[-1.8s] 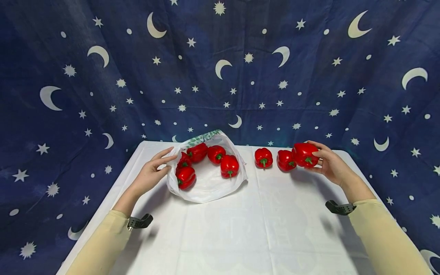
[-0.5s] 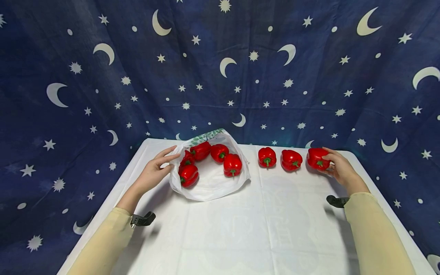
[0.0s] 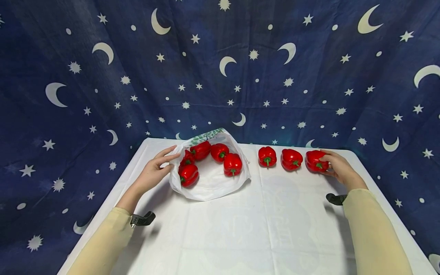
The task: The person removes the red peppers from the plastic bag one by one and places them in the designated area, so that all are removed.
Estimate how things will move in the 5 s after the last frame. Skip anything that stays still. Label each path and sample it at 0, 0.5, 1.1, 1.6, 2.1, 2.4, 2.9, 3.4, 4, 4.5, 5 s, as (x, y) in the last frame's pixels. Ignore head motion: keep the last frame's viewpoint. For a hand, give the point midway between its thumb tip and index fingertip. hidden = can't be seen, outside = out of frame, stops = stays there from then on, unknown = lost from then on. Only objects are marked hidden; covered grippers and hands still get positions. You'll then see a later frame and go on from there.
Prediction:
right hand: (324, 154) (325, 154) (328, 155) (338, 148) (320, 139) (284, 146) (239, 171) (209, 179) (193, 171) (190, 172) (196, 173)

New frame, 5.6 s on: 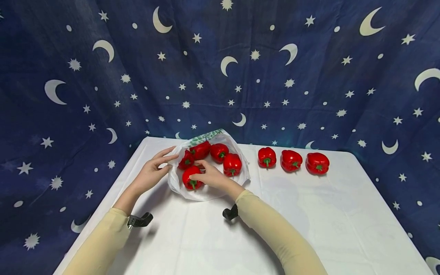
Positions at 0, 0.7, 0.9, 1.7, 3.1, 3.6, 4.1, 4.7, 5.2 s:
red bell pepper: (193, 178) (193, 178) (193, 178) (200, 177) (285, 173) (329, 165) (347, 159) (344, 166) (341, 166)
right hand: (193, 169) (192, 171) (192, 171) (199, 171) (290, 166) (336, 157) (353, 152) (356, 162) (354, 162)

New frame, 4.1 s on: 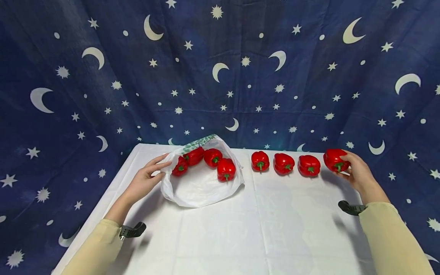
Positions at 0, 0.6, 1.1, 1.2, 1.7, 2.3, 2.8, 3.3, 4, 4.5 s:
right hand: (342, 153) (346, 163) (344, 163) (344, 163) (347, 162) (352, 156) (316, 144) (261, 155) (221, 167) (223, 165)

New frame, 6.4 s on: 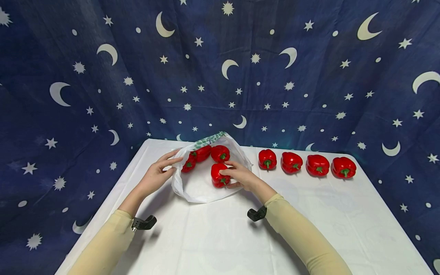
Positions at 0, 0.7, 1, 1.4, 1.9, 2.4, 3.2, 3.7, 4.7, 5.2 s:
red bell pepper: (221, 175) (221, 175) (221, 175) (221, 175) (222, 174) (230, 173) (259, 170) (273, 181) (272, 188) (272, 188)
right hand: (223, 167) (221, 169) (221, 170) (221, 170) (222, 169) (231, 168) (263, 166) (276, 176) (275, 183) (275, 183)

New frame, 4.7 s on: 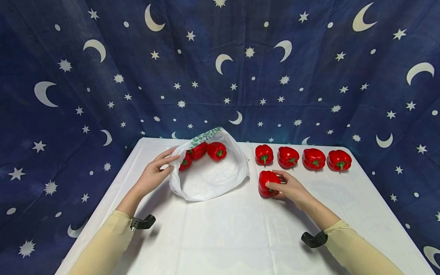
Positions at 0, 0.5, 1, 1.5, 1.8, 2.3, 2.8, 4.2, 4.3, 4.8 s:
red bell pepper: (217, 151) (217, 151) (217, 151) (217, 151) (217, 151) (217, 151) (216, 151) (216, 152) (216, 153) (212, 162)
right hand: (271, 179) (272, 179) (276, 176) (279, 161) (251, 161) (220, 159) (219, 152) (219, 153) (219, 154) (215, 163)

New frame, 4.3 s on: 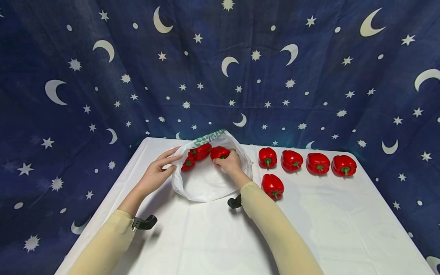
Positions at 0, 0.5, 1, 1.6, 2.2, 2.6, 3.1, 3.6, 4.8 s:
red bell pepper: (219, 154) (216, 164) (213, 173) (213, 175) (214, 176) (213, 176) (214, 176) (214, 177) (228, 171)
right hand: (223, 155) (218, 165) (215, 175) (216, 166) (216, 170) (216, 169) (215, 170) (215, 170) (231, 164)

